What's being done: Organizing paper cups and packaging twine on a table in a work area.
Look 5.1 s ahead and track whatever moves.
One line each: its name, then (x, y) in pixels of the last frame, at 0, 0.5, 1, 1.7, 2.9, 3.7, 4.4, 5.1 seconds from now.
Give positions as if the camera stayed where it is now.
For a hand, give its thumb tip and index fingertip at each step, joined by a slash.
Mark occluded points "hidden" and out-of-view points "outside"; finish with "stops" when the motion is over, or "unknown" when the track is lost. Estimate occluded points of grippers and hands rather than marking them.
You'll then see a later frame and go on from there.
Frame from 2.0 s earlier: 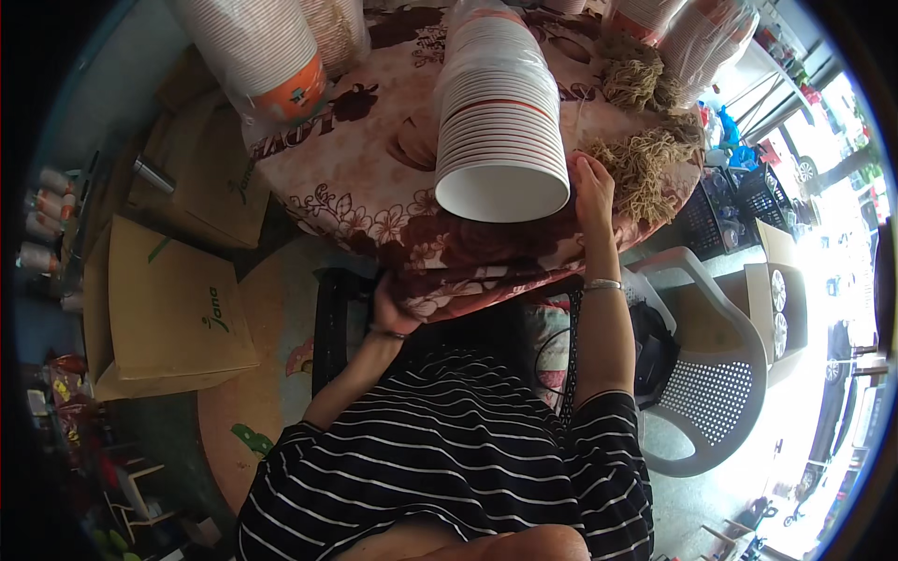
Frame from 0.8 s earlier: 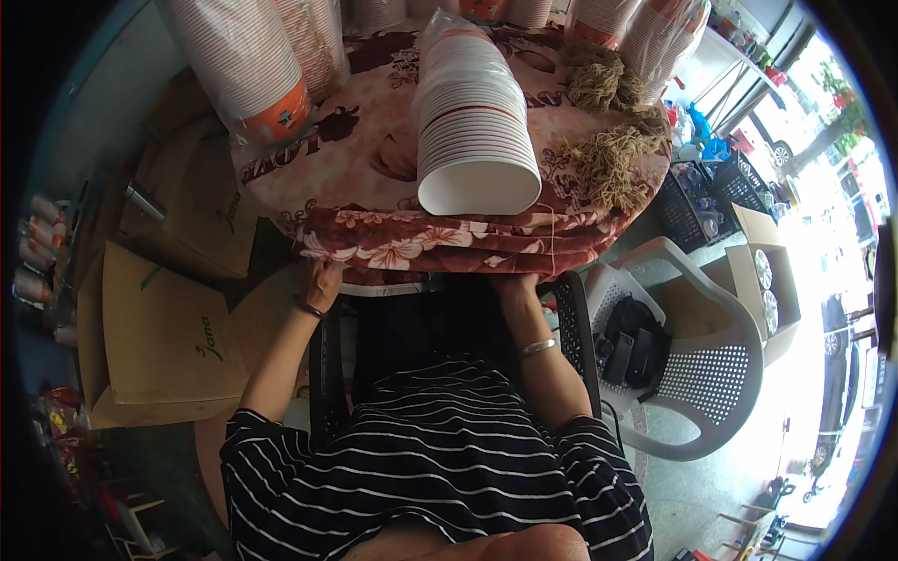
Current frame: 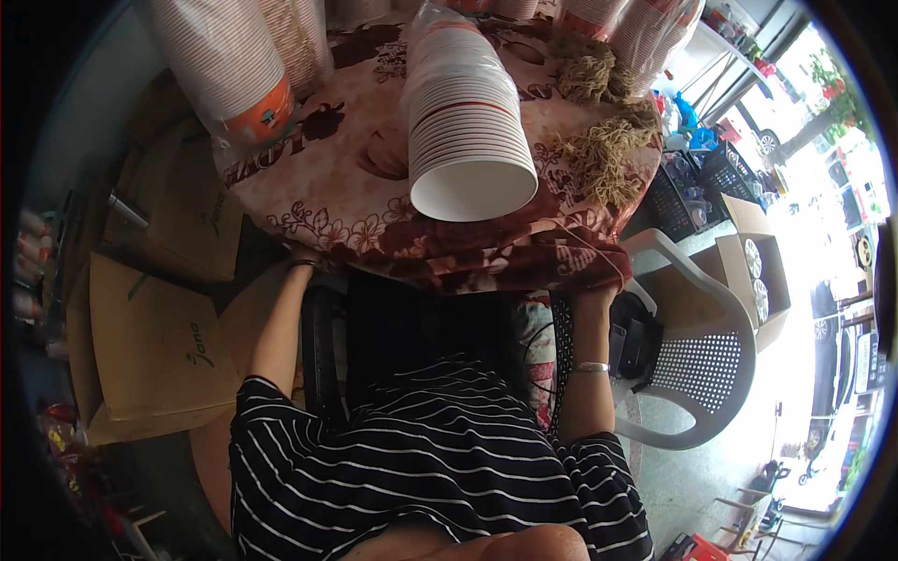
red floral blanket tablecloth: (446, 234) (439, 244) (443, 247) (443, 241) (439, 258) (421, 247) stops
orange printed paper bucket: (474, 187) (474, 187) (474, 187) (474, 187) (474, 187) (469, 146) (461, 161) (422, 324)
short piece of twine: (592, 247) (592, 247) (574, 284) (546, 321) hidden hidden hidden hidden
left hand: (333, 263)/(319, 243) (258, 343)/(267, 332) (405, 388)/(410, 360) (534, 433)/(544, 429) (354, 394)/(354, 371) (419, 149)/(407, 150) (409, 179)/(396, 180) (417, 389)/(425, 377)
right hand: (610, 251)/(594, 233) (596, 282)/(596, 276) (592, 278)/(593, 269) (549, 237)/(531, 229) (513, 177)/(512, 173) (515, 146)/(527, 153) (508, 169)/(508, 164) (486, 299)/(483, 294)

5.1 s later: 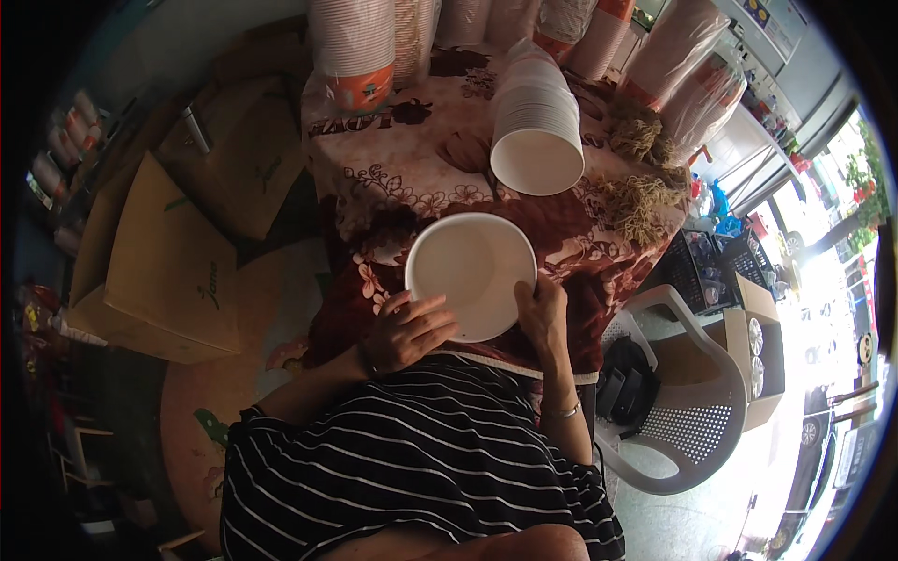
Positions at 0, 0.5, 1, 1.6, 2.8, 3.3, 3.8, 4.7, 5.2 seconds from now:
orange printed paper bucket: (470, 278) (448, 288) (490, 314) (485, 320) (498, 311) stops
short piece of twine: hidden hidden (524, 287) (494, 299) (466, 304) (449, 295) (481, 310) (536, 336) (530, 333)
left hand: (444, 337)/(457, 326) (445, 308)/(448, 295) (506, 312)/(514, 294) (493, 306)/(479, 312) (422, 272)/(420, 289) (418, 271)/(412, 286) unknown
right hand: (526, 279)/(523, 279) (529, 288)/(522, 282) (523, 304)/(525, 284) (499, 321)/(504, 297) (430, 127)/(410, 115) unknown

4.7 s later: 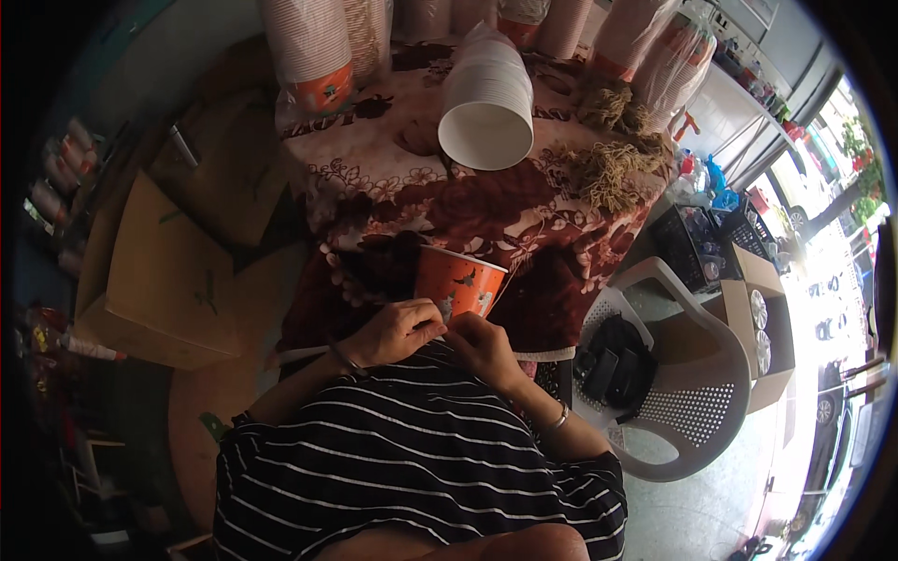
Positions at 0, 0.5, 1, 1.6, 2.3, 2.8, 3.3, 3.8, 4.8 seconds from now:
short piece of twine: (491, 309) (486, 307) (487, 303) (503, 286) (497, 284) (502, 284) (492, 285) (491, 283) (486, 281)
left hand: (446, 329)/(437, 326) (444, 328)/(442, 322) (440, 328)/(438, 322) (461, 301)/(470, 297) (457, 301)/(462, 296) (464, 300)/(468, 293) (468, 261)/(468, 258) (481, 274)/(480, 271) (484, 274)/(482, 274)
right hand: (450, 334)/(451, 328) (452, 332)/(454, 323) (453, 333)/(454, 328) (479, 302)/(478, 307) (471, 307)/(474, 306) (474, 304)/(476, 306) (496, 287)/(497, 289) (495, 286)/(496, 287) (486, 290)/(491, 288)

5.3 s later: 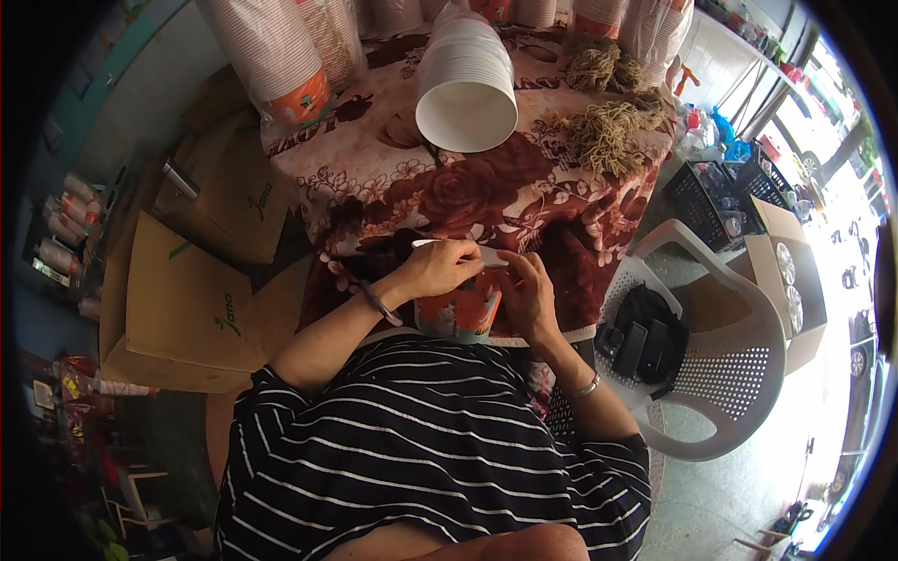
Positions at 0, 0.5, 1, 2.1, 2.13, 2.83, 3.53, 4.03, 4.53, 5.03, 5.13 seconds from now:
left hand: (483, 263)/(476, 263) (494, 255)/(493, 255) (498, 263)/(502, 250) (487, 252)/(483, 246) (487, 252)/(485, 245) (494, 269)/(498, 260) (495, 268)/(493, 260) (487, 258)/(485, 253) (488, 264)/(490, 258) (486, 262)/(484, 254) (485, 259)/(483, 251)
right hand: (500, 274)/(502, 261) (497, 272)/(500, 264) (507, 264)/(503, 258) (500, 280)/(503, 280) (501, 279)/(504, 279) (510, 264)/(511, 257) (505, 261)/(505, 261) (495, 272)/(504, 265) (511, 263)/(513, 261) (523, 261)/(526, 261) (519, 264)/(523, 262)

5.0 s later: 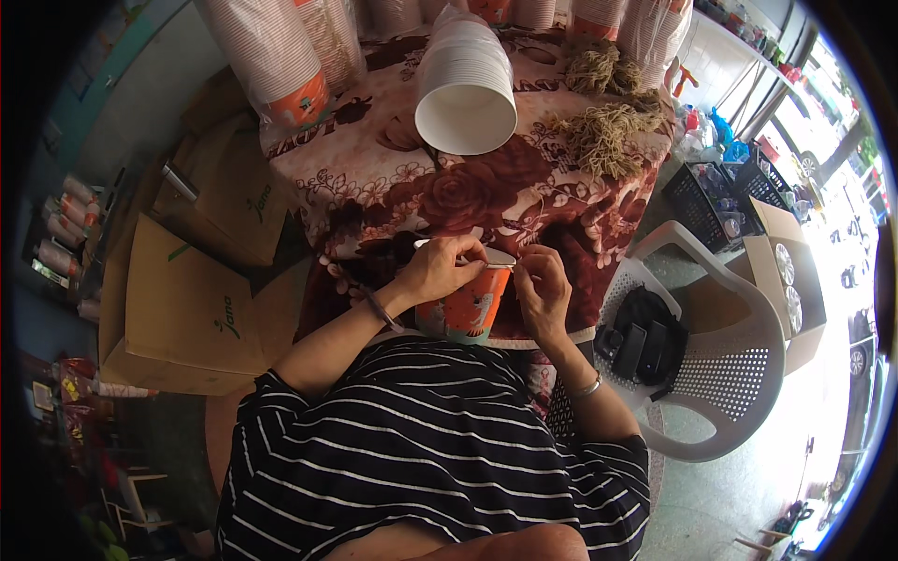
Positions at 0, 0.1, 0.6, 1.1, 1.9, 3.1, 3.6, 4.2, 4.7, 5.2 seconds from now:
left hand: (485, 265)/(483, 256) (484, 262)/(482, 253) (488, 257)/(489, 252) (489, 259)/(493, 255) (498, 267)/(501, 256) (499, 268)/(501, 265) (504, 275)/(502, 274) (496, 265)/(496, 265) stops
right hand: (522, 264)/(525, 263) (518, 267)/(522, 265) (500, 279)/(502, 271) (517, 268)/(518, 260) (509, 269)/(508, 270) (500, 289)/(502, 280) (506, 271)/(507, 272) stops

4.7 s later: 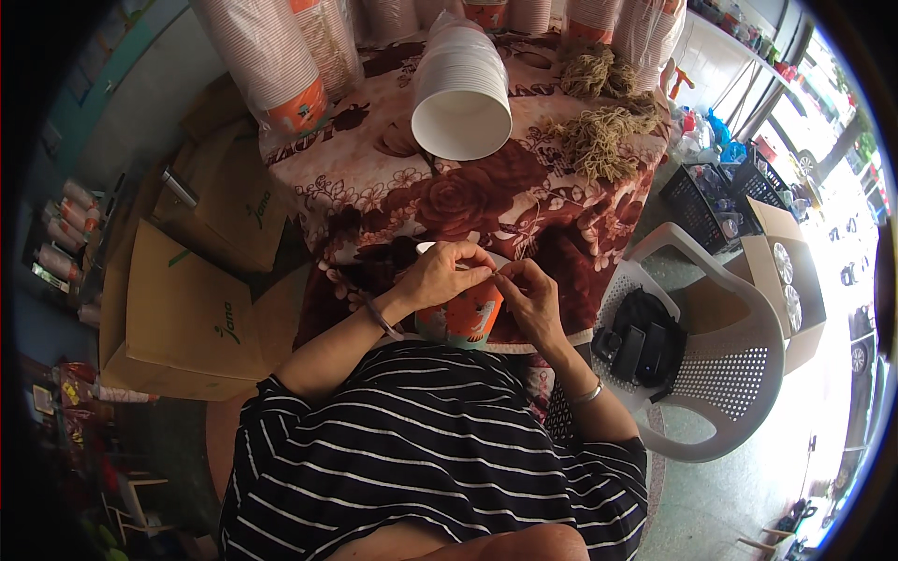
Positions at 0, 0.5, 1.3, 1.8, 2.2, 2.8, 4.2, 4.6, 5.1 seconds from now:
orange printed paper bucket: (457, 296) (459, 297) (443, 292) (376, 310) (383, 314) (403, 321) (423, 321) stops
short piece of twine: (495, 272) (497, 271) (478, 267) (407, 279) (439, 269) (447, 299) (461, 300) stops
left hand: (489, 272)/(492, 266) (492, 272)/(491, 268) (467, 261)/(469, 262) (388, 267)/(396, 268) (411, 258)/(422, 254) (439, 289)/(446, 279) (456, 266)/(464, 274) (460, 265)/(467, 274) (464, 267)/(470, 271)
right hand: (499, 276)/(504, 275) (500, 274)/(503, 274) (492, 275)/(486, 261) (429, 278)/(428, 269) (454, 262)/(454, 254) (503, 282)/(498, 277) (540, 279)/(545, 276) (507, 350)/(512, 346) (521, 336)/(518, 327)

